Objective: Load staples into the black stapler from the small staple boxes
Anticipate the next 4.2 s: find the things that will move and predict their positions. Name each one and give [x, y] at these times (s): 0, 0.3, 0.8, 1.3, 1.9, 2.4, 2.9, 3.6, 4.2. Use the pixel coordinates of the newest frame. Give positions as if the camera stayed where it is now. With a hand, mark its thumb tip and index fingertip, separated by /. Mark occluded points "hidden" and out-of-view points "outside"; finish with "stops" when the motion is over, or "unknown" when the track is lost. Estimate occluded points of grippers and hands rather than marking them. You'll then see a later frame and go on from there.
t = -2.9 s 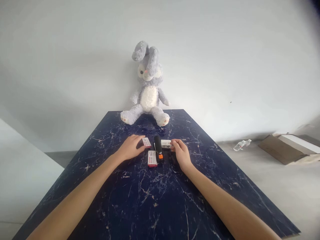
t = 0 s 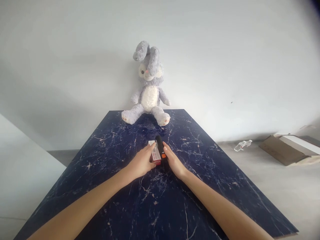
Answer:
black stapler with orange end: [161, 149] [167, 146] [203, 138] [205, 138] [205, 134] [205, 134] [204, 133] stops
red and white staple box: [156, 154] [162, 149] [200, 137] [199, 137] stops
red and white staple box: [157, 161] [163, 155] hidden hidden [199, 144] stops
small white staple box: [152, 143] [159, 140] [195, 131] [193, 131] stops
red and white staple box: [157, 164] [163, 158] hidden hidden [199, 147] stops
left hand: [159, 164]/[160, 143] [165, 159]/[165, 142] [203, 145]/[200, 137] [202, 147]/[197, 138] [188, 148]/[188, 139] [136, 140]/[131, 148] [130, 142]/[126, 150] stops
right hand: [165, 148]/[162, 141] [171, 143]/[169, 138] [206, 133]/[205, 132] [205, 133]/[206, 132] [209, 133]/[210, 131] [207, 134]/[210, 132] [206, 135]/[208, 132] stops

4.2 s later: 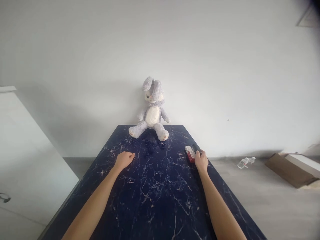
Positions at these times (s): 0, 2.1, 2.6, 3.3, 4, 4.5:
black stapler with orange end: [196, 149] [198, 155] [198, 155] [198, 155] [163, 157] [128, 163]
red and white staple box: [191, 154] [191, 154] [191, 154] [191, 154] [160, 161] [122, 166]
red and white staple box: [191, 159] [191, 159] [191, 159] [191, 159] [162, 166] [121, 172]
small white staple box: [189, 149] [189, 149] [189, 149] [189, 149] [157, 154] [126, 157]
red and white staple box: [191, 161] [191, 161] [191, 161] [191, 161] [162, 169] [120, 175]
left hand: [135, 154]/[131, 162] [126, 165]/[124, 174] [127, 166]/[125, 174] [128, 163]/[124, 172] [130, 161]/[125, 170] [118, 158]/[121, 159]

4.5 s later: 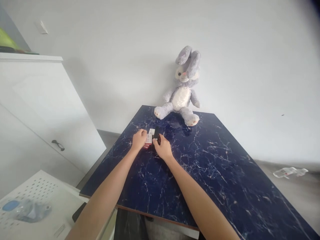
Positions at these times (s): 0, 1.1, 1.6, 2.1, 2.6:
red and white staple box: [149, 139] [145, 135] stops
small white staple box: [151, 132] [147, 130] stops
left hand: [146, 130]/[147, 132] [148, 141]/[145, 128] [149, 140]/[145, 129] [150, 137]/[145, 128] [151, 137]/[145, 127]

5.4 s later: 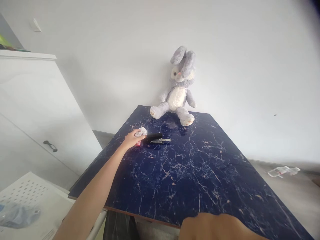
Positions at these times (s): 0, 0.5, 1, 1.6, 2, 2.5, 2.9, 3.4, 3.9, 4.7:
red and white staple box: [138, 134] [140, 132] [138, 131] [144, 137] [148, 141] [153, 146] [153, 146] [153, 145] [158, 144] [161, 143]
red and white staple box: [138, 143] [138, 143] [138, 143] [138, 143] [138, 143] [137, 131] [139, 135] stops
left hand: [145, 136]/[141, 130] [142, 132]/[141, 128] [139, 128]/[138, 121] [162, 148]/[166, 146] [159, 145]/[163, 141] [136, 133]/[139, 128] [141, 137]/[140, 134] [152, 151]/[155, 145] [157, 148]/[162, 143] [158, 144]/[162, 138]

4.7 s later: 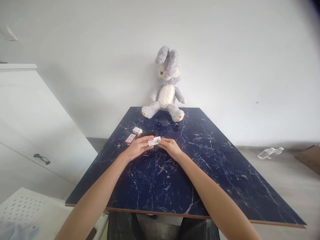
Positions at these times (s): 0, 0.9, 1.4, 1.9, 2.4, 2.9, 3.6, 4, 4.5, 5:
left hand: [150, 142]/[154, 136] [151, 141]/[153, 138] [151, 144]/[152, 139] [151, 143]/[153, 139] [150, 142]/[152, 137] [150, 143]/[152, 136] [151, 143]/[152, 137] [153, 148]/[153, 142] [151, 148]/[155, 139] [153, 151]/[156, 138]
right hand: [159, 140]/[157, 140] [163, 138]/[162, 134] [162, 138]/[163, 138] [165, 138]/[163, 137] [162, 138]/[162, 138] [160, 138]/[158, 136] [158, 141]/[157, 138] [156, 143]/[155, 139] [156, 150]/[155, 140] [160, 147]/[156, 142]

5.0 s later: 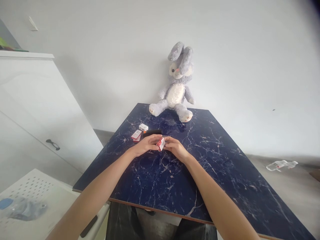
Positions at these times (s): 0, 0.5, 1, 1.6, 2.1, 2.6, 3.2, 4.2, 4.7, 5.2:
red and white staple box: [161, 144] [162, 143] [162, 142] [162, 141] [152, 148] [152, 148] [152, 148] [145, 148] [144, 144] [150, 145]
red and white staple box: [137, 135] [137, 135] [137, 135] hidden hidden hidden hidden [138, 138] [138, 139] [141, 146]
left hand: [159, 148]/[163, 136] [163, 152]/[165, 138] [164, 150]/[166, 135] [145, 137]/[147, 130] [147, 138]/[147, 133] [148, 137]/[149, 132] [147, 137]/[148, 131] [132, 133]/[135, 130] [135, 133]/[139, 131] [141, 134]/[142, 135]
right hand: [166, 146]/[162, 141] [166, 146]/[162, 140] [164, 142]/[162, 138] [161, 145]/[162, 141] [166, 141]/[173, 130] [159, 143]/[164, 128] [158, 142]/[163, 129] [150, 150]/[152, 150] [151, 152]/[147, 144] [151, 153]/[152, 151]

